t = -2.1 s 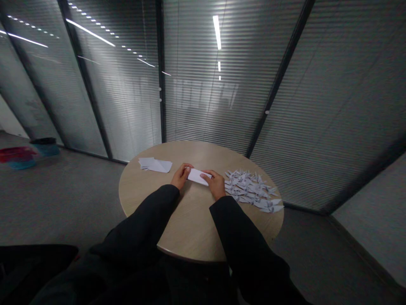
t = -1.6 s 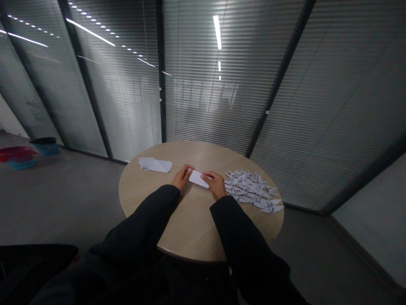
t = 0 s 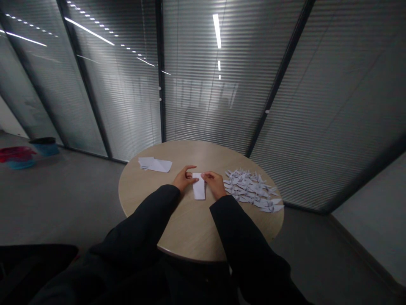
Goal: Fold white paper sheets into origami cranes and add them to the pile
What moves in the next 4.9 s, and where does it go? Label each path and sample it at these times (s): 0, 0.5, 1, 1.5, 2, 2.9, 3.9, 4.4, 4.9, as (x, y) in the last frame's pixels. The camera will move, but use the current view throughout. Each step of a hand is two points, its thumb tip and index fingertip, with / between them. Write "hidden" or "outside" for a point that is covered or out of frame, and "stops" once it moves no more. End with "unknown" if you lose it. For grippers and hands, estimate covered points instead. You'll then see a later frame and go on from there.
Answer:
white paper sheet: (199, 186) (195, 185) (194, 186) (197, 184) (198, 181) (195, 175) (192, 173) stops
left hand: (200, 180)/(197, 168) (195, 172)/(192, 178) (193, 170)/(190, 178) (197, 174)/(195, 180) (199, 176)/(196, 184) (195, 171)/(192, 180) (192, 168)/(189, 177) stops
right hand: (201, 175)/(201, 175) (199, 176)/(201, 176) (198, 177)/(200, 177) (202, 174)/(203, 175) (203, 173)/(205, 173) (198, 178)/(199, 177) stops

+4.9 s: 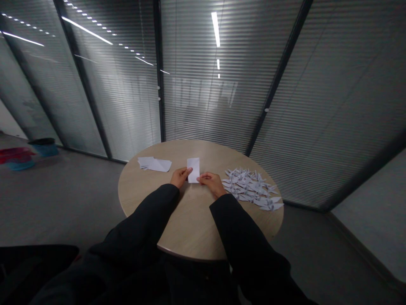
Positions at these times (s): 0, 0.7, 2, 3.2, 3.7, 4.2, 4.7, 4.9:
white paper sheet: (193, 170) (196, 169) (199, 165) (198, 171) (194, 177) (192, 180) (190, 183) (189, 183)
right hand: (196, 179)/(200, 178) (197, 177)/(200, 177) (200, 174)/(202, 175) (200, 174)/(200, 175) (195, 180)/(195, 182) (192, 184)/(193, 186) stops

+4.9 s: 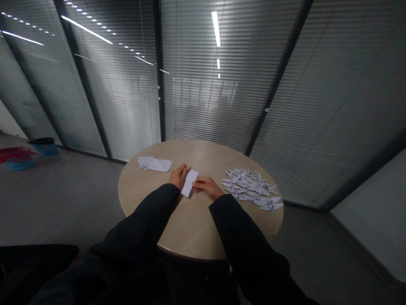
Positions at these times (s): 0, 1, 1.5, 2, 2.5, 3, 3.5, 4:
white paper sheet: (189, 183) (199, 174) (198, 174) (197, 173) (196, 171) (192, 170) (189, 170) (196, 174)
left hand: (189, 167)/(189, 173) (196, 175)/(197, 167) (197, 173)/(202, 177) (196, 171)/(196, 174) (194, 173)/(195, 171) (192, 172)/(192, 170) (190, 172)/(190, 171) (194, 176)/(197, 172)
right hand: (192, 184)/(192, 185) (201, 175)/(201, 177) (197, 175)/(197, 177) (198, 177)/(198, 178) (206, 173)/(209, 165) (202, 179)/(194, 173) (197, 177)/(194, 174) (203, 172)/(202, 174)

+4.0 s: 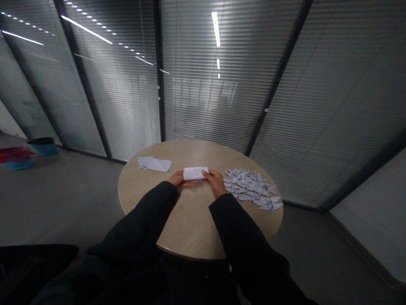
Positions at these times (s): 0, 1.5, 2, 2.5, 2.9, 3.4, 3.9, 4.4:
left hand: (194, 176)/(197, 172) (198, 176)/(197, 169) (198, 178)/(198, 171) (198, 179)/(197, 167) (198, 180)/(197, 169) (198, 181)/(198, 169) (196, 176)/(192, 166) (189, 167)/(187, 166)
right hand: (202, 171)/(202, 174) (204, 171)/(205, 168) (200, 175)/(200, 171) (199, 175)/(199, 173) (199, 176)/(198, 174) (199, 176)/(198, 176) (202, 174)/(203, 175) (196, 180)/(196, 181)

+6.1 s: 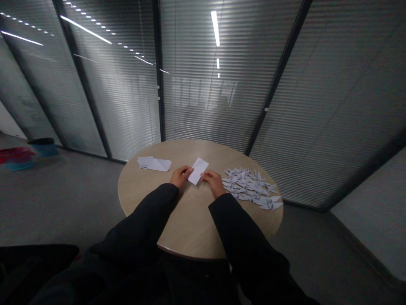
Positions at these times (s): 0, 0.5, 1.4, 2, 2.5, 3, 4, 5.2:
white paper sheet: (198, 171) (198, 171) (192, 162) (193, 163) (194, 165) (192, 167) (195, 170) (198, 178)

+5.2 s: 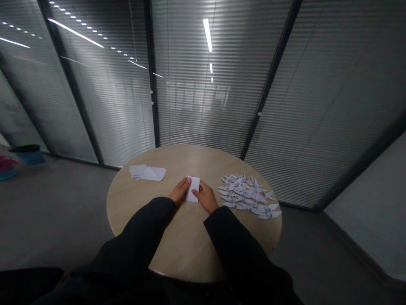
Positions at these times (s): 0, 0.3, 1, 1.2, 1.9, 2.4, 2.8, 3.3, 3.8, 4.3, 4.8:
left hand: (191, 179)/(194, 180) (195, 184)/(194, 177) (194, 182)/(198, 177) (194, 184)/(195, 176) (192, 185)/(192, 179) (189, 183)/(189, 179) (184, 180)/(189, 181) (191, 186)/(188, 180) (192, 187)/(189, 178) (186, 180)/(182, 172) (190, 186)/(190, 185)
right hand: (193, 190)/(192, 183) (198, 187)/(196, 180) (190, 191)/(196, 175) (192, 190)/(198, 175) (197, 185)/(197, 181) (202, 183)/(202, 179) (206, 183)/(201, 181) (199, 184)/(197, 179) (193, 187)/(192, 187) (198, 185)/(197, 186) (195, 187)/(193, 187)

